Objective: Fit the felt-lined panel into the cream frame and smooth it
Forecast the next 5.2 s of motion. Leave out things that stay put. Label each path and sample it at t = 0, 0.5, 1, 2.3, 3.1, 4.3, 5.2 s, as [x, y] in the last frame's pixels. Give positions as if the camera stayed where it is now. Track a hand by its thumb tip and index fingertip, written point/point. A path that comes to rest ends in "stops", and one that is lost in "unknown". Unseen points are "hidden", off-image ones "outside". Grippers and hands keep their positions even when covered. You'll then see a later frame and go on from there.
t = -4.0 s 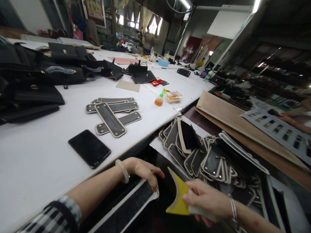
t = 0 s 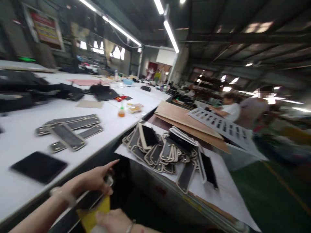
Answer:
yellow curved-edge scraper: [96, 217] [124, 171] [118, 171] [120, 170] [112, 167] [115, 174] [121, 163]
black bag with cream-framed felt panel: [78, 212] [65, 221] [68, 211] [80, 215] [85, 200] [83, 207] [74, 214]
left hand: [106, 194]/[117, 162] [102, 168]/[110, 172] [100, 167]/[109, 169] [100, 174]/[103, 182] [99, 171]/[106, 167] [100, 174]/[106, 175] [100, 174]/[93, 186]
right hand: [104, 216]/[102, 228] [119, 168]/[114, 174] [109, 173]/[105, 175] [119, 168]/[126, 178] [98, 164]/[111, 162] [100, 169]/[112, 169] [115, 157]/[116, 174]

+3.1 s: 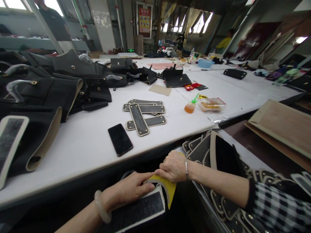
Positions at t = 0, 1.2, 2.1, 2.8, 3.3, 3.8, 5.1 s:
yellow curved-edge scraper: [168, 184] [169, 195] [181, 191] [162, 181] [141, 189] [92, 202] [99, 212]
black bag with cream-framed felt panel: [136, 211] [133, 215] [126, 216] [116, 217] [107, 225] [98, 232] outside
left hand: [155, 186]/[162, 181] [155, 188]/[159, 191] [155, 189]/[146, 196] [82, 182]/[100, 181] unknown
right hand: [155, 171]/[167, 172] [155, 176]/[166, 180] [175, 176]/[170, 195] [158, 183]/[158, 174] [131, 181]/[139, 177] [75, 205]/[92, 194] [75, 217]/[95, 203]

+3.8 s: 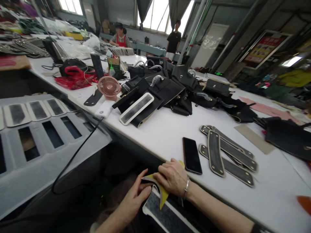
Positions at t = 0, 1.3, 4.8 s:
yellow curved-edge scraper: [163, 186] [166, 200] [144, 212]
left hand: [151, 186]/[147, 171] [153, 186]/[159, 195] unknown
right hand: [154, 174]/[162, 178] [154, 184]/[161, 187] [147, 199]/[132, 197]

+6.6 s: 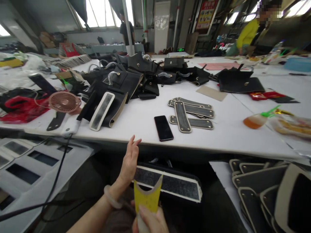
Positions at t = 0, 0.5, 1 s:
yellow curved-edge scraper: hidden [237, 139] [229, 128]
left hand: [137, 148]/[136, 138] [128, 173]/[132, 163] [130, 172]/[133, 161]

